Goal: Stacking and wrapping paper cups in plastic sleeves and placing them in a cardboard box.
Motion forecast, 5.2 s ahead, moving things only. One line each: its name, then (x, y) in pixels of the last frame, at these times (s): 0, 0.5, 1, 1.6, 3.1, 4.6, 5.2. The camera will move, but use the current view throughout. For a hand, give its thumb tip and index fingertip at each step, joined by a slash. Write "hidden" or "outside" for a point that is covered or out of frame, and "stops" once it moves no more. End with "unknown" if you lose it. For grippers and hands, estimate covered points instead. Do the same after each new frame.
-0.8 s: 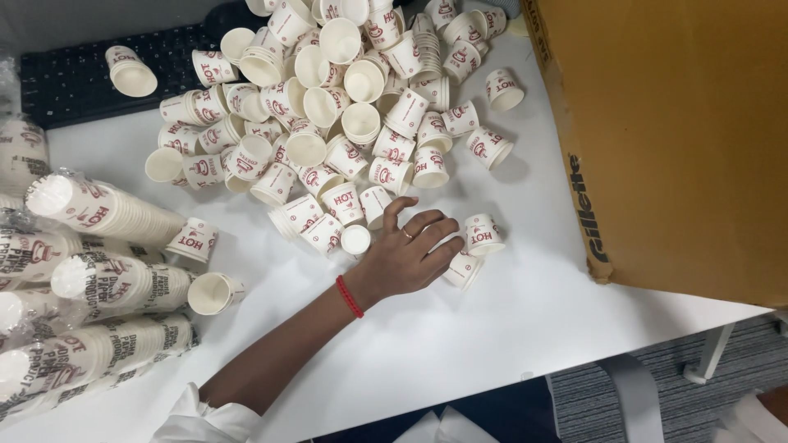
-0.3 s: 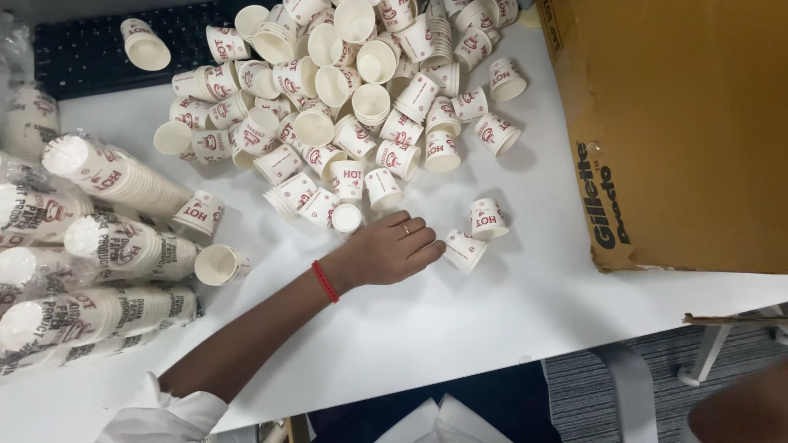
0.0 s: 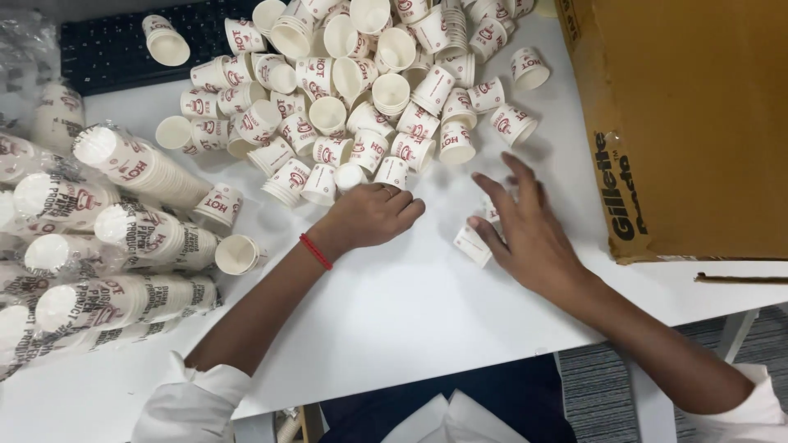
white paper cup with red print: (473, 244) (448, 221) (430, 211) (433, 222) (435, 217) (438, 222) hidden
white paper cup with red print: (490, 209) (465, 165) (456, 166) (434, 214) (437, 210) (442, 215) hidden
white paper cup with red print: (411, 150) (411, 150) (411, 150) (411, 150) (411, 150) (414, 166) (411, 204)
white paper cup with red print: (456, 143) (456, 143) (456, 143) (456, 143) (456, 143) (475, 152) (437, 214)
left hand: (409, 216)/(412, 209) (461, 244)/(474, 209) (442, 226)/(432, 182) (440, 234)/(431, 172) (444, 229)/(439, 179) (428, 186)/(412, 145) (427, 224)/(403, 188)
right hand: (472, 221)/(474, 184) (452, 170)/(456, 150) (449, 176)/(465, 153) (427, 235)/(429, 209) unknown

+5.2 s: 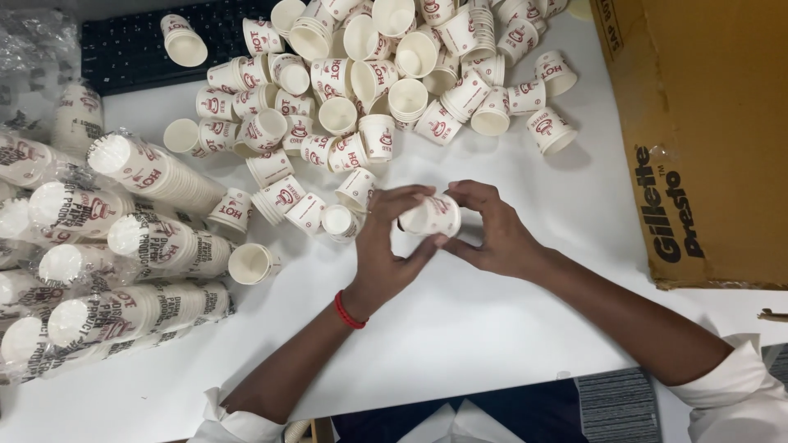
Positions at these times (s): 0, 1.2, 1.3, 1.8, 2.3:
white paper cup with red print: (428, 215) (450, 220) (450, 220) (450, 220) hidden
white paper cup with red print: (339, 220) hidden hidden (374, 233) (443, 218)
white paper cup with red print: (437, 123) (437, 123) (437, 123) (430, 120) (466, 140)
left hand: (443, 235)/(420, 197) (380, 215)/(366, 168) (386, 215)/(358, 168) (396, 250)/(375, 211) (466, 235)/(455, 192)
right hand: (439, 244)/(455, 192) (469, 218)/(440, 190) (486, 191)/(451, 179) (438, 164)/(426, 132) (481, 125)/(479, 113)

